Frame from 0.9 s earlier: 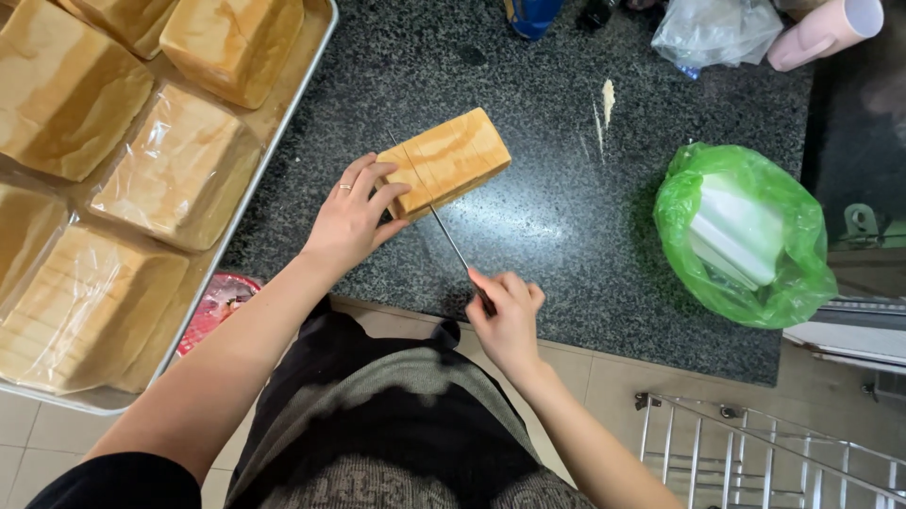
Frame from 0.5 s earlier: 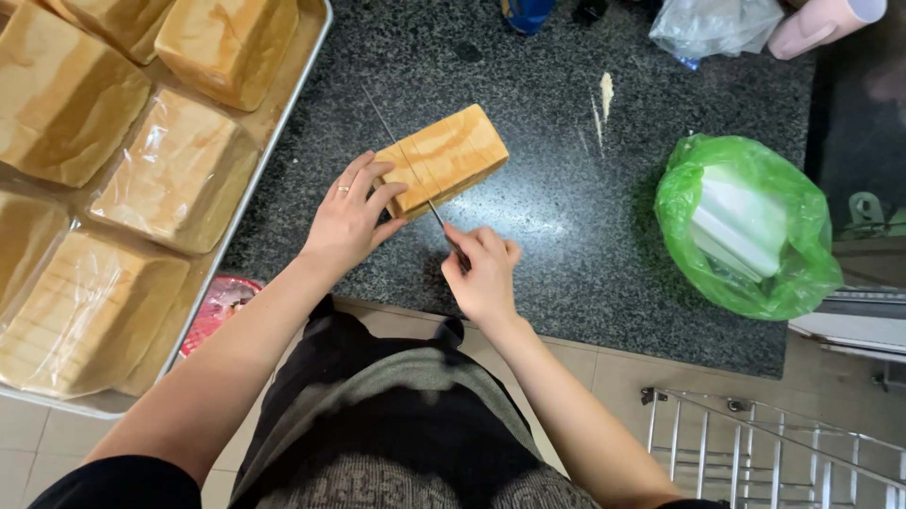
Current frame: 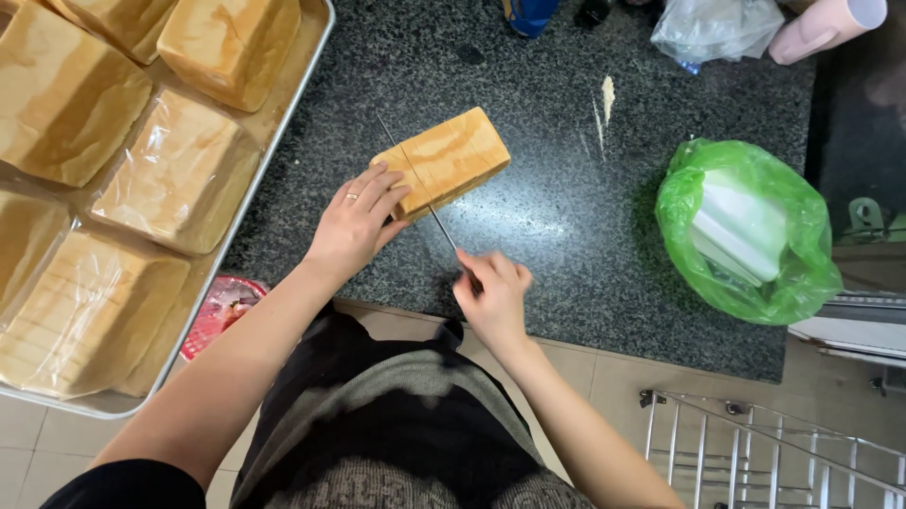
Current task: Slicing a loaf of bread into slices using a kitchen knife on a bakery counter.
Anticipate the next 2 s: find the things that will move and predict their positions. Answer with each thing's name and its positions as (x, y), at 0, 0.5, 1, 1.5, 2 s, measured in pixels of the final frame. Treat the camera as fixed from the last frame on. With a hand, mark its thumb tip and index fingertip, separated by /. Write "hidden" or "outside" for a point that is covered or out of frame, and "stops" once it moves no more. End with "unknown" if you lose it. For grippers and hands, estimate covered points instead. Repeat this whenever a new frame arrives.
long bread knife with dark handle: (429, 205) (432, 213) (410, 168) (438, 221) (425, 196)
right hand: (464, 278)/(454, 251) (469, 292)/(459, 263) (445, 244)/(437, 217) (473, 293)/(461, 266) (456, 267)/(448, 239)

